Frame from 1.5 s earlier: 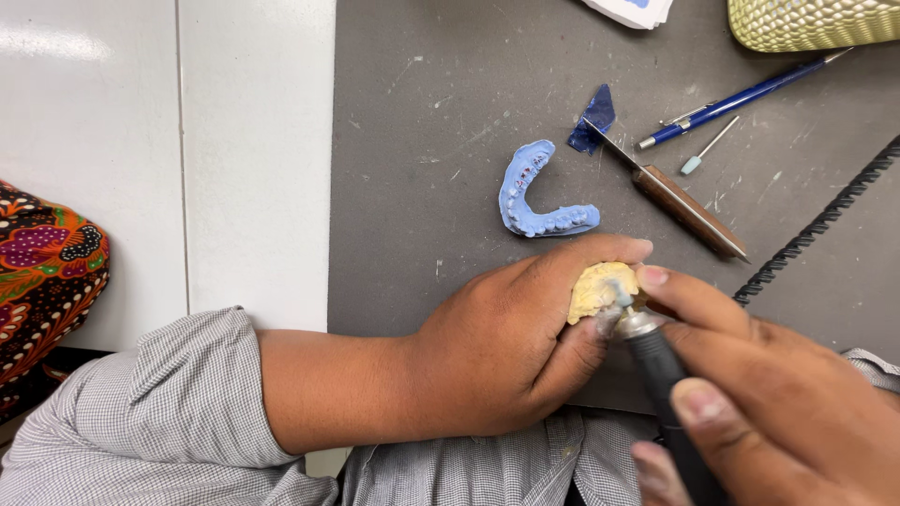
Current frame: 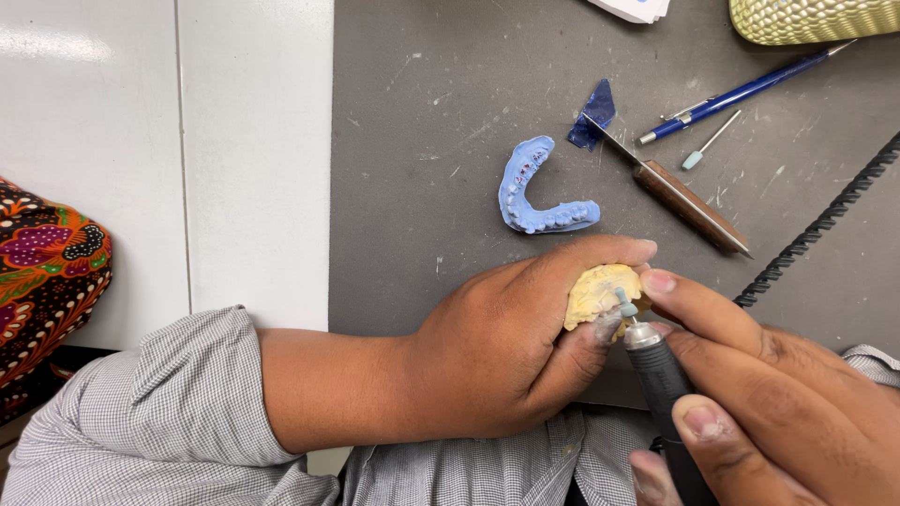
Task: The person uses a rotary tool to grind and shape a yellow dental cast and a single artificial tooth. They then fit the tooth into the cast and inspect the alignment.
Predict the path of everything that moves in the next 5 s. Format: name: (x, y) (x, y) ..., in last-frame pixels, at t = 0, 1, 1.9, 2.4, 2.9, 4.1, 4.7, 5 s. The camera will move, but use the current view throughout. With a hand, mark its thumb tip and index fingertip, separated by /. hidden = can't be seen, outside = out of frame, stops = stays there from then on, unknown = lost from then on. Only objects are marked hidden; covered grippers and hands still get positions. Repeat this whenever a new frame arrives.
black rotary tool: (671, 408) (662, 407) (711, 408) (802, 362) (825, 294) (818, 327) (804, 352) (780, 351)
yellow dental cast: (600, 294) (602, 296) (598, 291) (595, 285) (625, 281) (630, 283) (626, 299) (617, 287)
left hand: (606, 324)/(622, 250) (605, 329)/(625, 251) (604, 325)/(624, 250) (611, 310)/(623, 231) (628, 297)/(627, 249) (628, 277)/(646, 265) (626, 294)/(659, 281) (614, 276)/(648, 263)
right hand: (677, 405)/(677, 349) (662, 419)/(670, 353) (678, 399)/(684, 334) (664, 336)/(723, 286) (689, 282)/(744, 228) (677, 279)/(712, 244) (671, 295)/(697, 261) (658, 293)/(685, 259)

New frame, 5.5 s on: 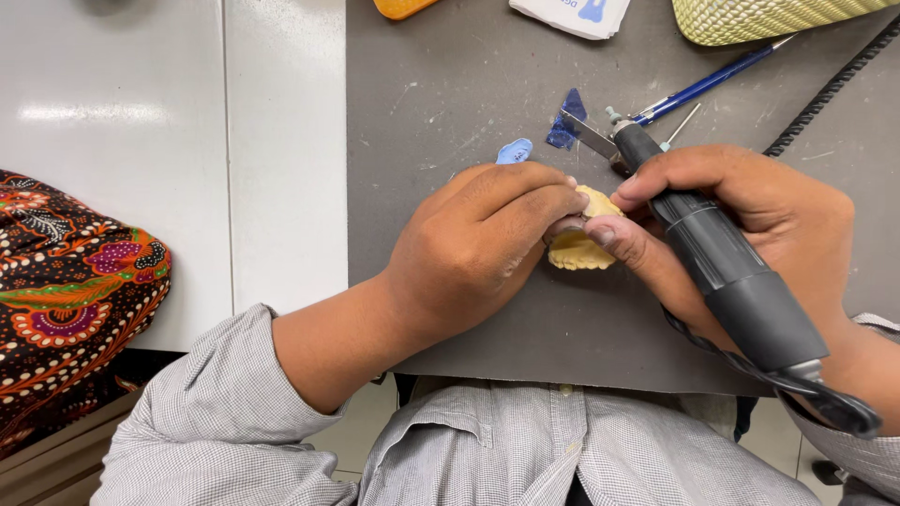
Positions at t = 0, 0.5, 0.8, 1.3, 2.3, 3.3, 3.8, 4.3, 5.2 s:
black rotary tool: (719, 253) (705, 256) (711, 249) (737, 246) (725, 241) (837, 281) (826, 264) (830, 303) (862, 306)
yellow dental cast: (582, 236) (583, 231) (592, 237) (599, 258) (613, 221) (601, 206) stops
small artificial tooth: hidden hidden hidden hidden hidden hidden (632, 276) (657, 295) (664, 295)
wooden-handled knife: (602, 146) (595, 142) (597, 144) (590, 143) (624, 164) (642, 194) stops
left hand: (563, 220)/(573, 197) (554, 218)/(567, 193) (561, 213)/(565, 197) (572, 239)/(579, 214) (567, 267)/(570, 249) (597, 189)/(619, 154) (606, 279)/(610, 260) (627, 294)/(627, 282) (633, 287)/(630, 278)
right hand: (606, 225)/(631, 194) (600, 222)/(625, 195) (607, 216)/(626, 188) (618, 225)/(634, 196) (620, 229)/(653, 196) (716, 218)/(749, 196) (693, 286)/(764, 216) (686, 311)/(778, 255) (716, 300)/(800, 237)

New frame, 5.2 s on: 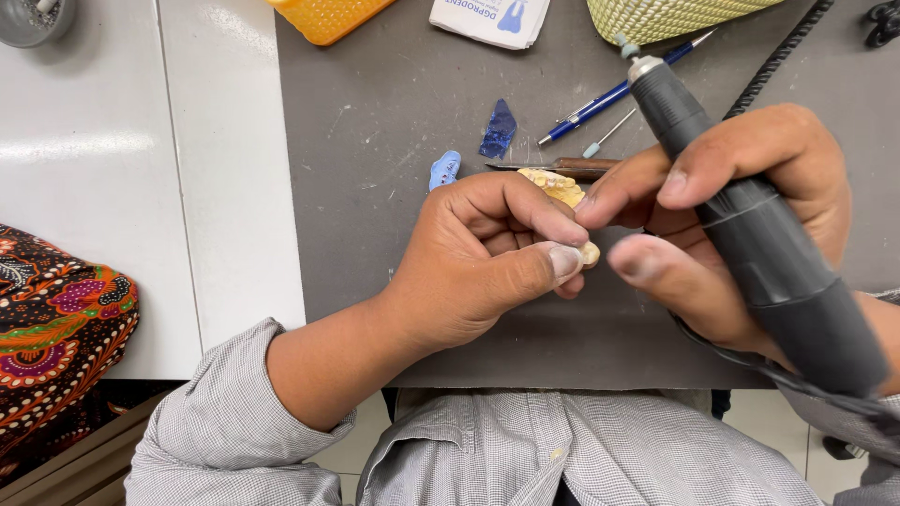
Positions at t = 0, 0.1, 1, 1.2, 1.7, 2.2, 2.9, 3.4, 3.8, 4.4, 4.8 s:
black rotary tool: (752, 232) (737, 237) (736, 253) (737, 258) (731, 246) (743, 259) (724, 235) (812, 131) (738, 179) (700, 246) (687, 273)
small artificial tooth: (589, 254) (584, 247) (587, 276) (586, 279) (579, 275) (580, 272) (568, 230) (540, 220) (566, 227) (579, 230) (579, 250)
left hand: (560, 250)/(557, 242) (561, 248)/(559, 237) (560, 274)/(559, 270) (562, 283)/(563, 257) (570, 291)/(567, 204) (561, 281)/(547, 198) (540, 240)/(542, 221) (527, 239)/(536, 194) (545, 247)/(569, 206) (552, 233)/(577, 210) (563, 270)/(572, 234)
right hand: (630, 249)/(688, 174) (615, 255)/(678, 180) (610, 283)/(683, 215) (613, 282)/(682, 214) (609, 284)/(680, 208) (605, 288)/(674, 219) (626, 236)/(673, 211) (770, 157)/(821, 32) (654, 206)/(671, 184) (596, 247)/(613, 220) (589, 254)/(609, 234)

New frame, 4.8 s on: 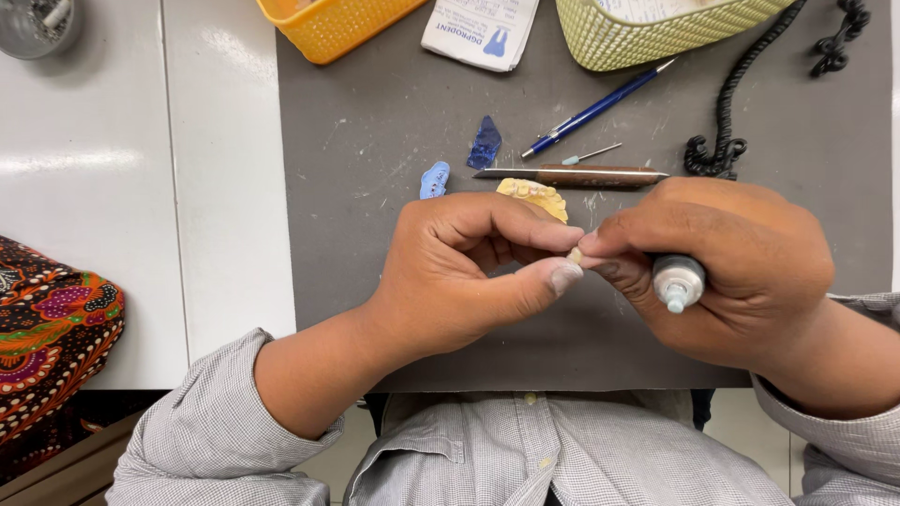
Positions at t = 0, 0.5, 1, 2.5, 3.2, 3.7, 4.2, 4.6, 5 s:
black rotary tool: (678, 278) (650, 255) (641, 262) (638, 267) (635, 267) (634, 266) (633, 270) (631, 273) (639, 271)
small artificial tooth: (575, 256) (573, 265) (578, 272) (578, 279) (577, 279) (577, 281) stops
left hand: (559, 275)/(568, 240) (567, 292)/(547, 266) (573, 294)/(553, 272) (575, 295)/(556, 274) (570, 293)/(556, 273) (569, 295)/(554, 275) stops
right hand: (584, 260)/(604, 241) (581, 302)/(647, 247) (577, 308)/(643, 252) (575, 316)/(644, 260) (570, 314)/(637, 260) (571, 314)/(636, 264) (571, 317)/(639, 268) (571, 318)/(636, 267) (576, 321)/(646, 268)

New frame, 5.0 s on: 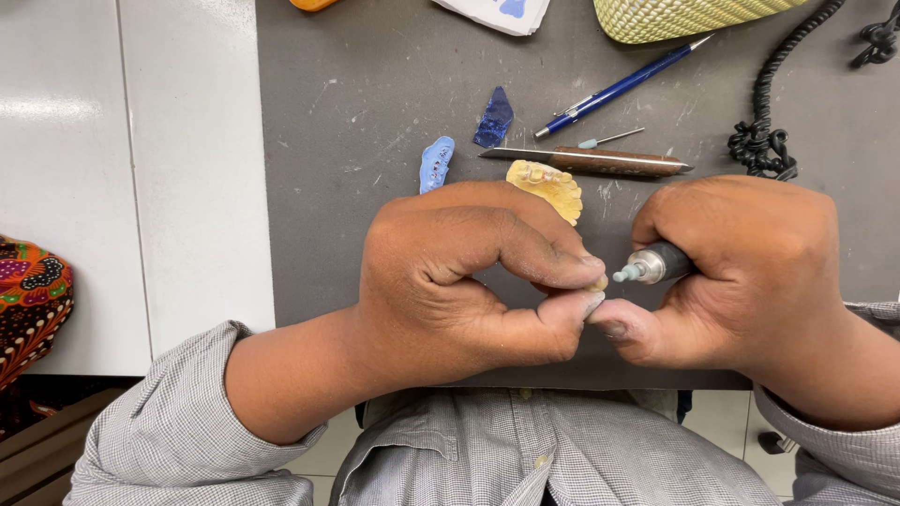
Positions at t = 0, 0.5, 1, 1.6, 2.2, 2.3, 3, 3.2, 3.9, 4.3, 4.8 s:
right hand: (584, 315)/(663, 258) (580, 315)/(656, 265) (579, 319)/(655, 263) (579, 315)/(652, 261) (579, 318)/(654, 262) (578, 317)/(653, 262) (582, 319)/(652, 262) (582, 316)/(649, 262) stops

